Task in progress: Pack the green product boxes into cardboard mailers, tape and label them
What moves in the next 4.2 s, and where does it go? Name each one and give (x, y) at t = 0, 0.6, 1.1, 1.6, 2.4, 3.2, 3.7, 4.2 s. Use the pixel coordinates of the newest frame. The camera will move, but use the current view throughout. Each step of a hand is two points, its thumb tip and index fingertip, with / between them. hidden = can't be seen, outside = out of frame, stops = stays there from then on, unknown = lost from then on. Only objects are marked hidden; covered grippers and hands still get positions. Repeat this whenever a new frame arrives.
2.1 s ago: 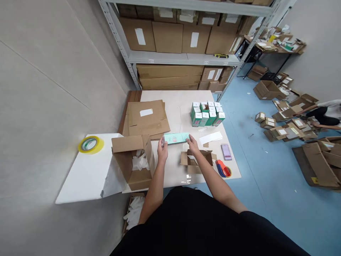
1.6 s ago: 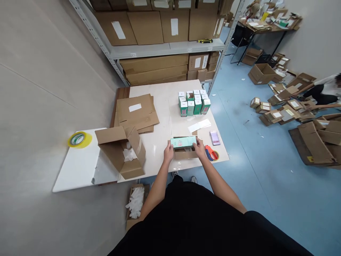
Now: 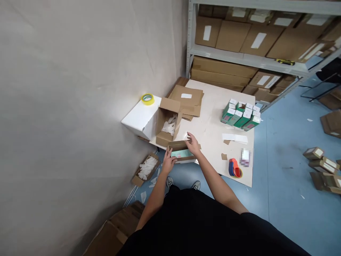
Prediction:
green product box: (182, 154) (164, 150) (163, 148) (162, 148) (164, 148) (198, 146) (204, 146) (204, 146)
small cardboard mailer box: (182, 151) (168, 150) (167, 149) (166, 149) (168, 148) (199, 145) (199, 148) (202, 148)
wad of white packing paper: hidden hidden (168, 129) (168, 129) hidden (197, 144) (202, 145) (202, 145)
left hand: (176, 159)/(177, 159) (157, 155)/(160, 156) (156, 155)/(158, 156) (155, 155)/(158, 156) (158, 155)/(160, 155) (192, 150)/(193, 150) (193, 147)/(186, 140) (194, 157)/(196, 146)
right hand: (185, 140)/(186, 132) (166, 133)/(166, 128) (167, 131)/(167, 125) (168, 134)/(167, 131) unknown

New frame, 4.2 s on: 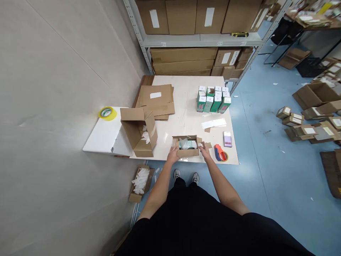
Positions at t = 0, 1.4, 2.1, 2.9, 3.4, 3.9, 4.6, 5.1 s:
small cardboard mailer box: (186, 146) (185, 146) (185, 146) (187, 144) (199, 144) stops
orange and blue tape dispenser: (221, 153) (221, 153) (221, 153) (221, 153) (219, 149) (222, 148) (207, 145) (207, 147)
left hand: (180, 158)/(180, 147) (178, 156)/(178, 148) (174, 146)/(174, 141) (179, 149)/(181, 142) (193, 149)/(194, 143) (191, 148)/(193, 144) (194, 147)/(195, 142) (207, 143)/(205, 144)
right hand: (199, 146)/(202, 141) (198, 140)/(198, 139) (195, 148)/(203, 145) (200, 145)/(205, 140) (217, 153)/(218, 151) (219, 152)/(220, 150) (206, 151)/(204, 146) (205, 153)/(204, 148)

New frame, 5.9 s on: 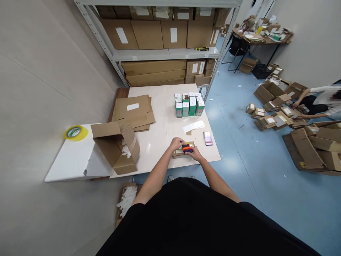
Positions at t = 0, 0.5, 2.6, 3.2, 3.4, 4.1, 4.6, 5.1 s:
small cardboard mailer box: (182, 151) (182, 151) (182, 151) (185, 148) (186, 148) (178, 148) (168, 150) (183, 150)
orange and blue tape dispenser: (188, 149) (189, 148) (188, 146) (193, 146) (204, 145) (196, 145) (170, 146) (185, 146)
left hand: (185, 144)/(186, 144) (182, 135)/(182, 137) (171, 149)/(171, 151) (176, 147)/(176, 149) (175, 147)/(175, 148) (168, 147)/(164, 148) (164, 143)/(165, 144) (177, 144)/(178, 145)
right hand: (186, 153)/(186, 150) (189, 151)/(188, 149) (188, 145)/(193, 146) (191, 147)/(196, 146) (203, 146)/(208, 146) (195, 145)/(200, 146) (170, 145)/(177, 145) (185, 145)/(190, 144)

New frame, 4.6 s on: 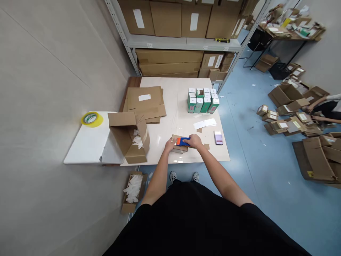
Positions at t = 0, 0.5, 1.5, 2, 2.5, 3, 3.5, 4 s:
small cardboard mailer box: (180, 145) (194, 147) (181, 146) (186, 147) (191, 147) (190, 147) (174, 143) (178, 145)
orange and blue tape dispenser: (183, 142) (197, 144) (184, 145) (184, 147) (205, 146) (213, 148) (184, 142) (181, 140)
left hand: (176, 138)/(176, 139) (188, 140)/(189, 141) (169, 140)/(170, 141) unknown
right hand: (183, 141)/(189, 142) (198, 142)/(203, 142) (185, 144)/(190, 145) (183, 145)/(188, 145) (204, 145)/(209, 145) (214, 148)/(219, 148) (185, 140)/(190, 142) (180, 139)/(185, 138)

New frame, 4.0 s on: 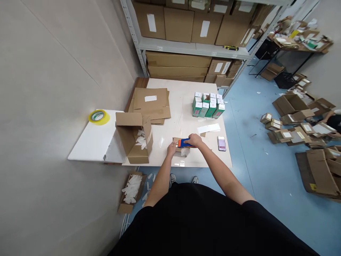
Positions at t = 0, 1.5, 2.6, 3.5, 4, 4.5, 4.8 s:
small cardboard mailer box: (181, 148) (184, 148) (184, 137) stops
orange and blue tape dispenser: (184, 143) (214, 154) stops
white shipping label: (204, 129) (204, 129) (204, 129) (206, 126) (205, 129) (207, 124) (206, 123)
left hand: (175, 141)/(176, 142) (180, 142)/(180, 145) (179, 147)/(179, 141) (203, 126)/(203, 123) (204, 128)/(202, 126) (206, 124)/(206, 126) (204, 122)/(203, 123)
right hand: (185, 142)/(189, 142) (208, 154)/(208, 152) (191, 150)/(190, 141) (210, 131)/(209, 126) (210, 136)/(207, 130) (211, 126)/(209, 123) (211, 122)/(210, 124)

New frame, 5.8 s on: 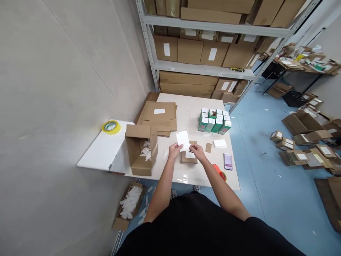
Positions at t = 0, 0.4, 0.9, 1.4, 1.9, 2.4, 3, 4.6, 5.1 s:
white shipping label: (183, 141) (176, 145) (184, 155) (193, 157) (202, 156) (209, 156) (212, 155) (160, 170) (99, 217)
white label backing paper: hidden hidden hidden hidden hidden hidden hidden (136, 180) (60, 249)
left hand: (184, 144)/(183, 144) (176, 149)/(177, 149) (185, 156)/(185, 153) (189, 159)/(193, 155) (198, 160)/(202, 155) (203, 158)/(207, 153) (208, 159)/(207, 155) (125, 187)/(132, 188) outside
right hand: (189, 147)/(190, 148) (183, 154)/(184, 155) (186, 156)/(186, 157) (193, 158)/(192, 157) (204, 158)/(203, 158) (210, 158)/(209, 158) (208, 158)/(208, 158) (170, 169)/(174, 171) (101, 215)/(107, 211)

